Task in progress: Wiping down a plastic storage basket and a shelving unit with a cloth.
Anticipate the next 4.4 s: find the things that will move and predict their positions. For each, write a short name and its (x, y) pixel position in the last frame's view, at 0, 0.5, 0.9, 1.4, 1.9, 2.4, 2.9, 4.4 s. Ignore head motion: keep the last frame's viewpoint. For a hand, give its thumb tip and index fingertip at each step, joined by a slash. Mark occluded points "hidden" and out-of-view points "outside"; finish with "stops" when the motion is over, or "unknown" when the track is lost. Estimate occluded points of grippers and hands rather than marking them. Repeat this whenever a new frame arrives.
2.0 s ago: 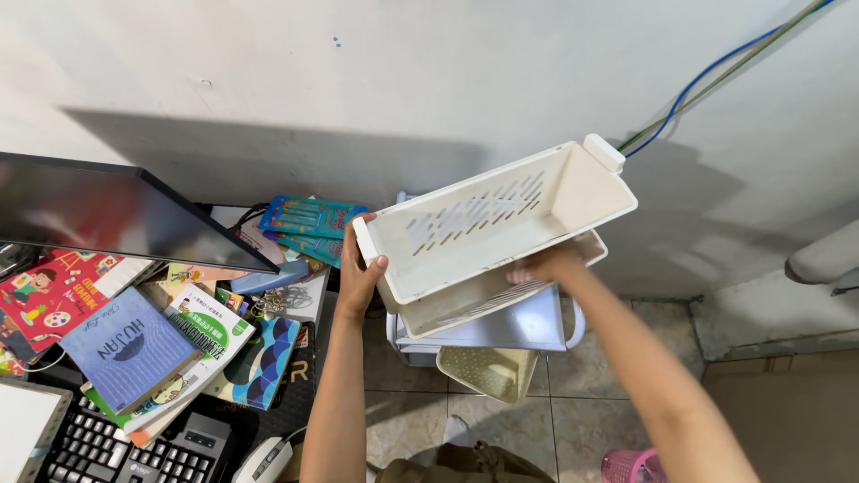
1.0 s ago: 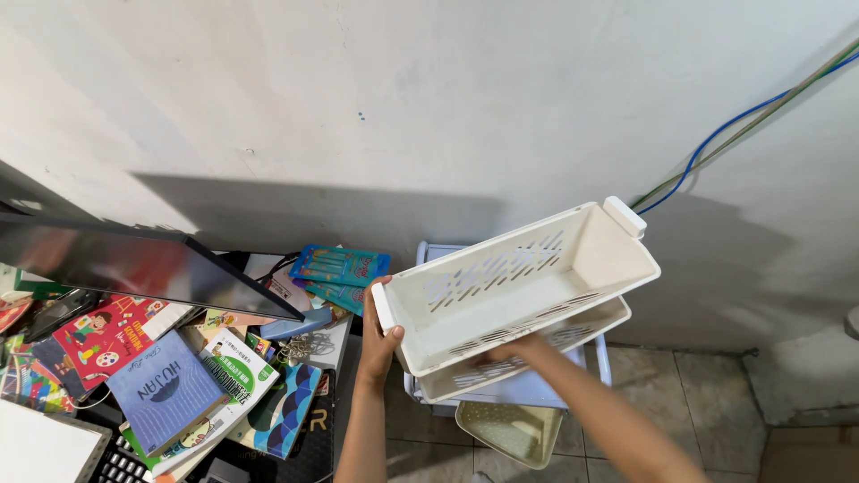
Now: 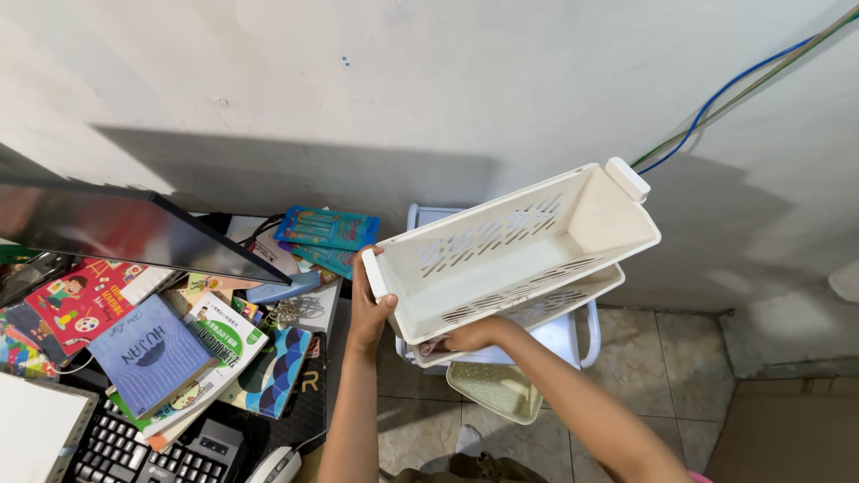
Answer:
white two-tier slotted plastic basket: (510, 264) (503, 269) (501, 265) (499, 269) (470, 288) (465, 297) (466, 297) (456, 287)
red and white checked cloth: (435, 346) (603, 299) (453, 351) (613, 300) (488, 357) (562, 286) (481, 367) (485, 353)
left hand: (395, 299)/(379, 249) (393, 295)/(376, 252) (391, 294)/(374, 251) (399, 301)/(377, 261) (348, 279)/(354, 274) (345, 275)/(363, 275) (340, 278)/(360, 278) (356, 265)/(384, 262)
right hand: (440, 347)/(424, 339) (607, 313)/(593, 292) (452, 365)/(458, 344) (606, 307)/(629, 291) (484, 374)/(500, 365) (561, 307)/(560, 275) (477, 391)/(463, 380) (483, 407)/(437, 391)

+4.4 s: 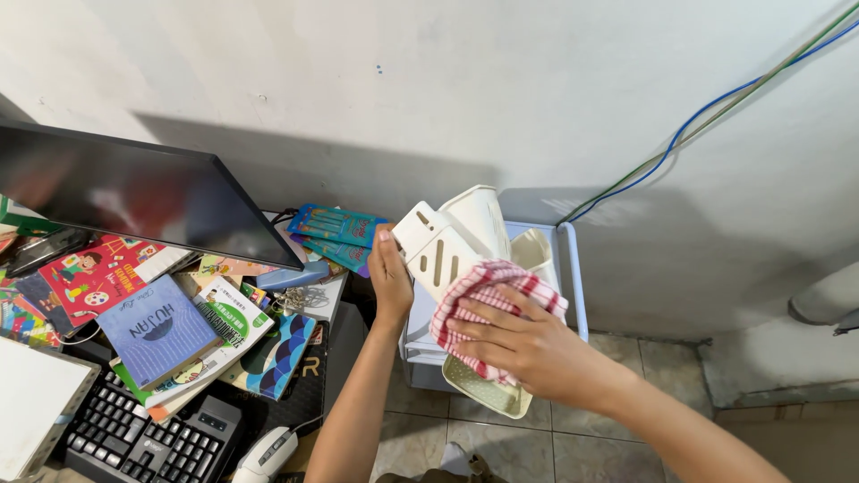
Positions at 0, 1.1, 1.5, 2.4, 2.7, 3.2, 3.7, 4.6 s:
white two-tier slotted plastic basket: (470, 262) (470, 274) (467, 273) (455, 302) (496, 280) (519, 275) (546, 216) (516, 281)
red and white checked cloth: (497, 311) (509, 351) (543, 351) (515, 262) (512, 291) (523, 313) (575, 307) (477, 201)
left hand: (382, 233)/(406, 235) (370, 215)/(383, 227) (365, 224)/(377, 239) (337, 270)/(355, 272) (375, 249)/(386, 252) (511, 187)/(516, 188) (469, 224)/(476, 219) (456, 255)/(450, 218)
right hand: (493, 360)/(452, 342) (501, 383)/(476, 353) (533, 377)/(528, 363) (513, 258)/(513, 250) (494, 295)/(515, 276) (511, 305)/(510, 301) (535, 323)/(566, 306) (479, 247)/(452, 192)

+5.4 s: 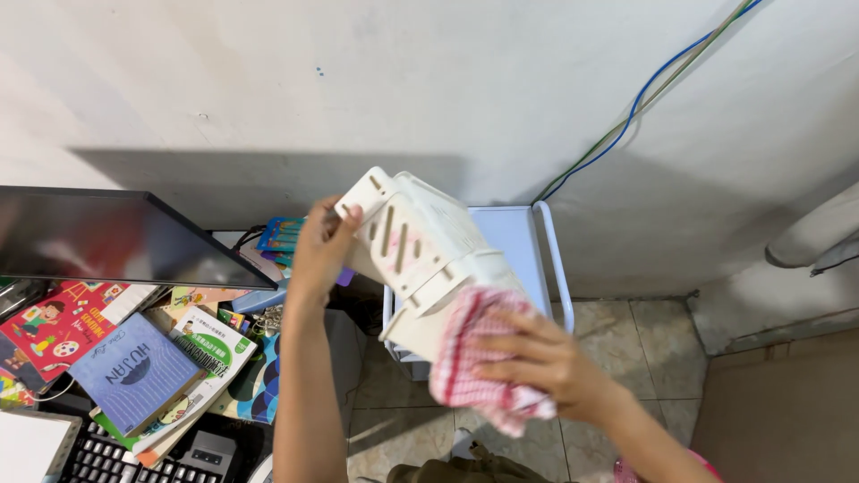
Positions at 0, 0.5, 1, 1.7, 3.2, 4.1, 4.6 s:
white two-tier slotted plastic basket: (432, 262) (426, 280) (428, 289) (439, 288) (440, 291) (419, 265) (433, 281)
red and white checked cloth: (486, 356) (444, 351) (499, 269) (496, 305) (483, 311) (440, 344) (574, 246)
left hand: (362, 211)/(362, 208) (317, 250)/(323, 267) (302, 293)/(322, 295) (302, 309)/(330, 320) (306, 304)/(330, 319) (281, 288)/(311, 268) (283, 292)/(318, 275)
right hand: (489, 394)/(478, 370) (447, 391)/(434, 353) (503, 290)/(509, 259) (497, 327)/(500, 303) (489, 336)/(484, 320) (431, 374)/(434, 349) (571, 253)/(565, 240)

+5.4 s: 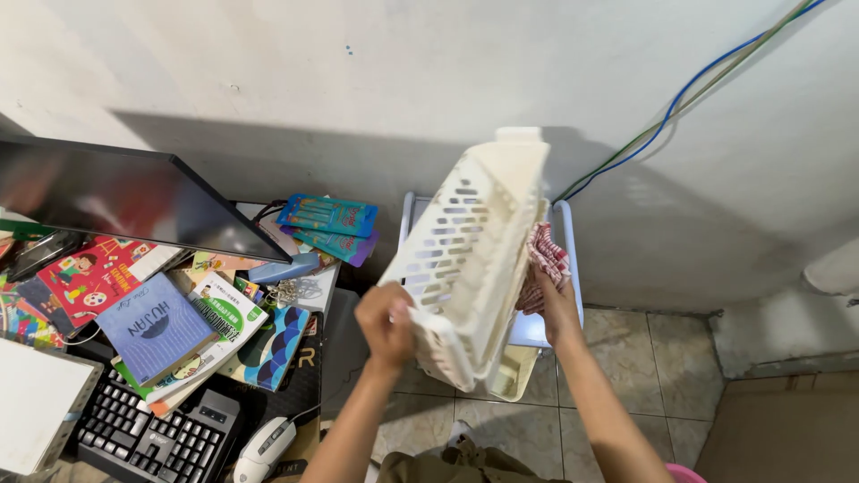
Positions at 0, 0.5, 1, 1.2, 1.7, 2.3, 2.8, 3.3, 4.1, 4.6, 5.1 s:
white two-tier slotted plastic basket: (470, 262) (508, 266) (495, 262) (496, 266) (406, 266) (341, 291) (338, 296) (334, 291) (324, 302) (320, 303) (328, 298)
red and white checked cloth: (542, 266) (566, 282) (559, 271) (562, 276) (483, 238) (484, 249) (509, 261) (513, 294) (507, 220) (434, 249) (531, 233)
left hand: (404, 298)/(405, 309) (470, 343)/(460, 347) (430, 257)/(445, 256) (449, 284)/(454, 253) (360, 288)/(349, 240) (294, 297)/(300, 279) (296, 299)/(301, 285) (292, 291)/(299, 281) (276, 302)/(276, 299) (274, 303)/(278, 298) (281, 299)/(285, 290)
right hand: (539, 273)/(537, 260) (532, 289)/(534, 277) (523, 288)/(524, 285) (526, 283)/(527, 272) (448, 264)/(445, 248) (482, 247)/(483, 255) (498, 273)/(510, 246) (517, 304)/(510, 298) (485, 225)/(510, 200) (417, 276)/(416, 247) (535, 243)/(532, 232)

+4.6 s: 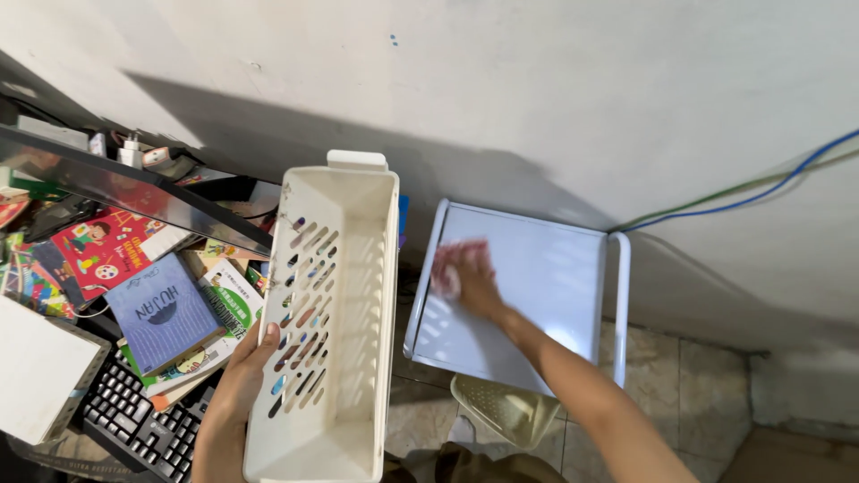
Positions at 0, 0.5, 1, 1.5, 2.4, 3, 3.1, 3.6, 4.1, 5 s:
red and white checked cloth: (460, 267) (574, 263) (435, 444) (545, 351) (611, 319) (604, 250) (607, 262) (573, 461) (533, 295) (434, 212)
left hand: (275, 324)/(282, 312) (282, 322)/(290, 305) (285, 323)/(294, 304) (285, 321)/(296, 304) (293, 318)/(303, 303) (286, 329)/(298, 315) (283, 329)/(294, 312) (272, 324)/(282, 308) stops
right hand: (438, 295)/(442, 260) (577, 275)/(574, 260) (448, 451)/(436, 440) (526, 380)/(551, 324) (599, 339)/(598, 308) (600, 274)/(600, 252) (600, 291)/(595, 267) outside/(567, 453) (513, 317)/(528, 281) (430, 226)/(431, 200)

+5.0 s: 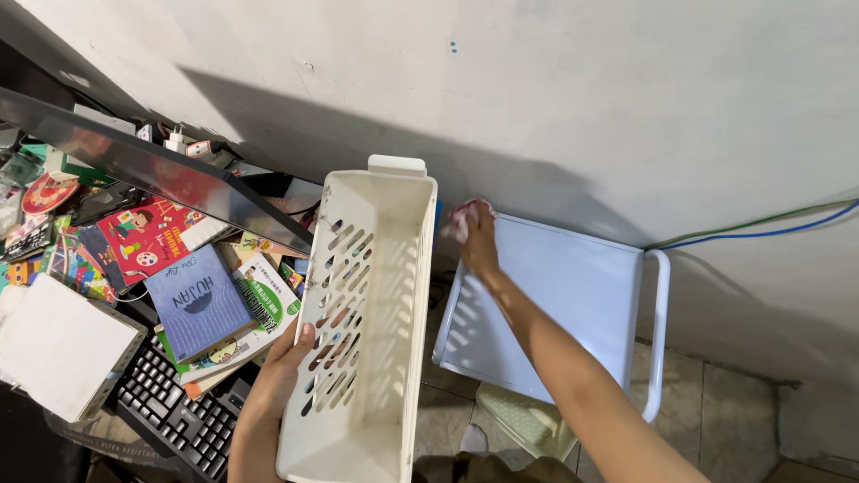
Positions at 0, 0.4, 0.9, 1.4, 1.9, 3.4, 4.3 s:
white two-tier slotted plastic basket: (362, 326) (361, 321) (381, 317) (469, 288) (566, 310) (599, 297) (602, 245)
red and white checked cloth: (467, 220) (480, 438) (540, 375) (577, 412) stops
left hand: (308, 325)/(318, 311) (311, 318)/(319, 305) (323, 314)/(341, 295) (418, 313)/(418, 273) (510, 307)/(494, 270) (484, 236)/(468, 202) (466, 230)/(457, 204)
right hand: (461, 234)/(464, 208) (472, 425)/(460, 399) (524, 408)/(525, 359) (619, 430)/(597, 395) (703, 470)/(681, 392) (760, 352)/(805, 317) (770, 241)/(783, 200)

